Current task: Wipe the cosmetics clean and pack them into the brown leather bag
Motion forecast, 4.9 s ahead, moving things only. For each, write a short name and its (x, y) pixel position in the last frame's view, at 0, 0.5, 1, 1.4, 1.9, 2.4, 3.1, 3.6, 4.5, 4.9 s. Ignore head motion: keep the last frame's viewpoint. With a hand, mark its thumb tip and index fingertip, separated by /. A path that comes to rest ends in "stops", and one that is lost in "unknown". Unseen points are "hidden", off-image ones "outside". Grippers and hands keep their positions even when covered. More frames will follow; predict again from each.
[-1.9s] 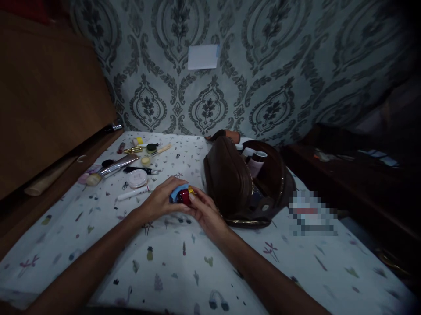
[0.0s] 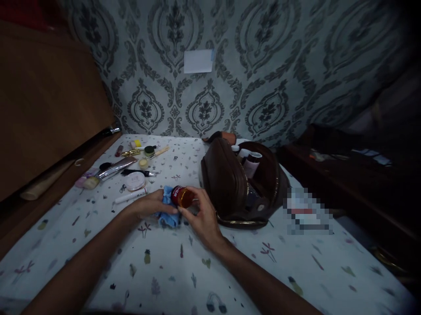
blue cloth: (168, 210) (171, 202) (174, 195) (176, 196) (179, 194) (177, 193) (173, 193) (209, 188) (236, 199) (238, 198)
red jar with gold lid: (182, 197) (184, 199) (189, 199) (188, 199) (189, 199) (188, 198) (188, 194) (249, 183) (248, 163) (233, 170)
left hand: (180, 212)/(178, 203) (185, 201)/(183, 196) (186, 196)/(183, 188) (185, 195)/(185, 191) (189, 196)/(185, 189) (187, 194)/(184, 194) (187, 195)/(177, 199) (220, 177)/(210, 191) (233, 192)/(255, 177) (234, 191)/(256, 177)
right hand: (182, 206)/(185, 189) (182, 208)/(186, 189) (181, 208)/(189, 197) (180, 208)/(188, 200) (185, 206)/(188, 192) (183, 205)/(185, 187) (187, 205)/(190, 185) (241, 196)/(258, 165) (246, 171)/(249, 164) (236, 173)/(238, 171)

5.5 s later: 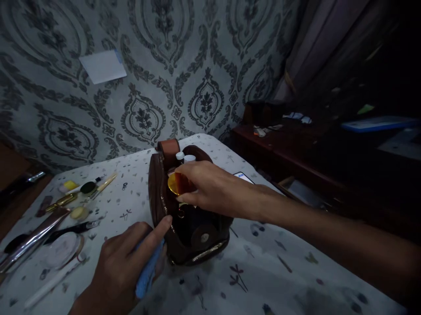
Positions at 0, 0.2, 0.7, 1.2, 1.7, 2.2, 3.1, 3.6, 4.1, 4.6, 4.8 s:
blue cloth: (149, 270) (149, 270) (148, 271) (149, 270) (148, 270) (149, 270) (150, 270) (151, 270) (149, 273) (141, 255) (137, 252)
red jar with gold lid: (179, 185) (182, 192) (184, 200) (187, 201) (191, 201) (189, 198) stops
left hand: (155, 243)/(170, 218) (157, 243)/(169, 218) (158, 244)/(169, 219) (159, 244)/(170, 218) (157, 244)/(169, 216) (158, 244)/(171, 216) (157, 246)/(169, 216) (158, 244)/(170, 215) (161, 250)/(172, 215) (139, 250)/(146, 222) (139, 248)/(147, 236)
right hand: (178, 198)/(178, 187) (183, 205)/(178, 191) (186, 211)/(180, 200) (191, 209)/(181, 200) (214, 229)/(185, 230) (208, 213)/(183, 216) (193, 215)/(191, 222) (211, 244)/(203, 249) (191, 262)/(181, 250) (188, 263)/(173, 241) (185, 265)/(169, 241)

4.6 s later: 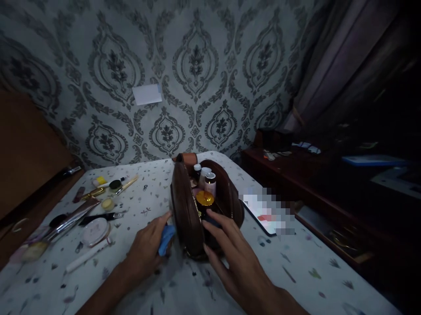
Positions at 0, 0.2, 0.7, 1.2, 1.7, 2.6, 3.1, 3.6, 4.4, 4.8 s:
blue cloth: (166, 240) (160, 240) (146, 228) (68, 216) (70, 218) (102, 211) (126, 235) (130, 235) (129, 236) (128, 242)
shiny metallic cosmetic tube: (71, 219) (71, 219) (71, 219) (71, 219) (80, 209) (112, 198) (131, 235) (131, 245) (133, 249) (132, 233)
left hand: (163, 237)/(173, 214) (161, 237)/(169, 228) (144, 229)/(150, 225) (66, 220)/(66, 215) (74, 222)/(66, 217) (99, 214)/(99, 205) (128, 221)/(125, 228) (131, 230)/(141, 218) (132, 240)/(137, 230) (129, 250)/(138, 239)
right hand: (209, 243)/(200, 224) (206, 245)/(197, 223) (156, 260)/(140, 259) (131, 269)/(120, 273) (133, 270)/(122, 275) (133, 270)/(120, 265) (132, 262)/(132, 236) (128, 271)/(122, 263) (134, 268)/(135, 260) (134, 269)/(128, 262)

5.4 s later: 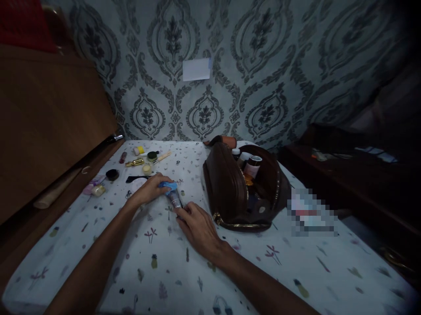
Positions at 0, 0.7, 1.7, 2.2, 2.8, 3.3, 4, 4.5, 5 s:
blue cloth: (168, 186) (180, 190) (182, 191) (169, 175) (177, 186) (183, 192) (178, 189) (182, 194) (173, 193)
shiny metallic cosmetic tube: (174, 199) (183, 203) (185, 201) (182, 193) (186, 196) (188, 199) (185, 188) (186, 186) (183, 183)
left hand: (169, 188)/(173, 184) (177, 193)/(185, 193) (180, 194)/(189, 192) (170, 181)/(176, 175) (177, 189)/(183, 183) (186, 195)/(191, 189) (180, 191)/(184, 182) (185, 196)/(190, 189) (180, 183)/(182, 186)
right hand: (179, 219)/(175, 214) (187, 212)/(182, 203) (188, 199)/(188, 196) (190, 196)/(188, 192) (189, 198)/(191, 201) (191, 197)/(190, 198) (191, 194)/(190, 203) (192, 195)/(193, 201) (189, 199)/(186, 196)

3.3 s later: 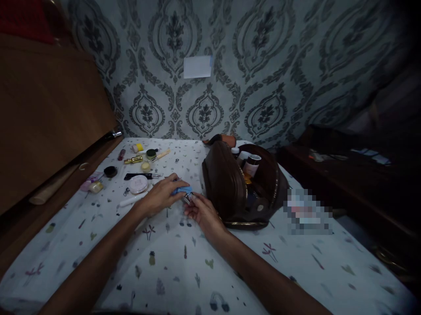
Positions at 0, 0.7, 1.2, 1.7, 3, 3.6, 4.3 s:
blue cloth: (182, 190) (177, 187) (181, 192) (172, 191) (169, 196) (171, 199) (166, 202)
shiny metallic cosmetic tube: (187, 197) (184, 186) (185, 184) (182, 180) (176, 180) (176, 183) (181, 204)
left hand: (185, 193)/(190, 187) (179, 188)/(184, 180) (184, 193)/(189, 186) (179, 180)/(181, 183) (181, 187)/(179, 186) (182, 186)/(179, 185) (176, 212)/(180, 203)
right hand: (190, 195)/(189, 196) (190, 192)/(189, 200) (191, 193)/(192, 199) (189, 197)/(185, 193) (181, 205)/(184, 206) (179, 207)/(190, 195) (186, 197)/(184, 195)

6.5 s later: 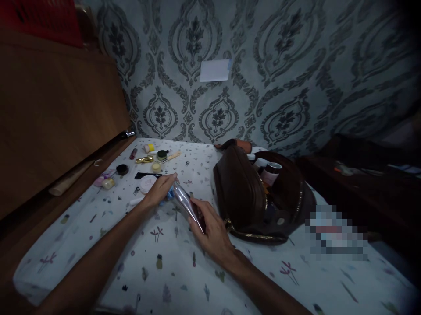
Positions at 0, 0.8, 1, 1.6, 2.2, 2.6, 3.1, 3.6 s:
blue cloth: (170, 192) (169, 191) (169, 191) (169, 183) (171, 184) (173, 190) (184, 203) (178, 198)
shiny metallic cosmetic tube: (188, 207) (192, 208) (192, 208) (185, 205) (186, 205) (190, 201) (194, 189) (189, 203)
left hand: (178, 173)/(178, 185) (176, 173)/(179, 183) (176, 173)/(179, 183) (174, 175)/(176, 179) (176, 173)/(178, 175) (173, 168)/(180, 176) (189, 180)/(190, 189) (180, 174)/(183, 179)
right hand: (192, 217)/(188, 200) (199, 201)/(196, 202) (198, 201)/(195, 202) (192, 208)/(192, 204) (193, 206)/(189, 207) (196, 201)/(189, 204) (206, 197)/(191, 203) (188, 217)/(192, 206)

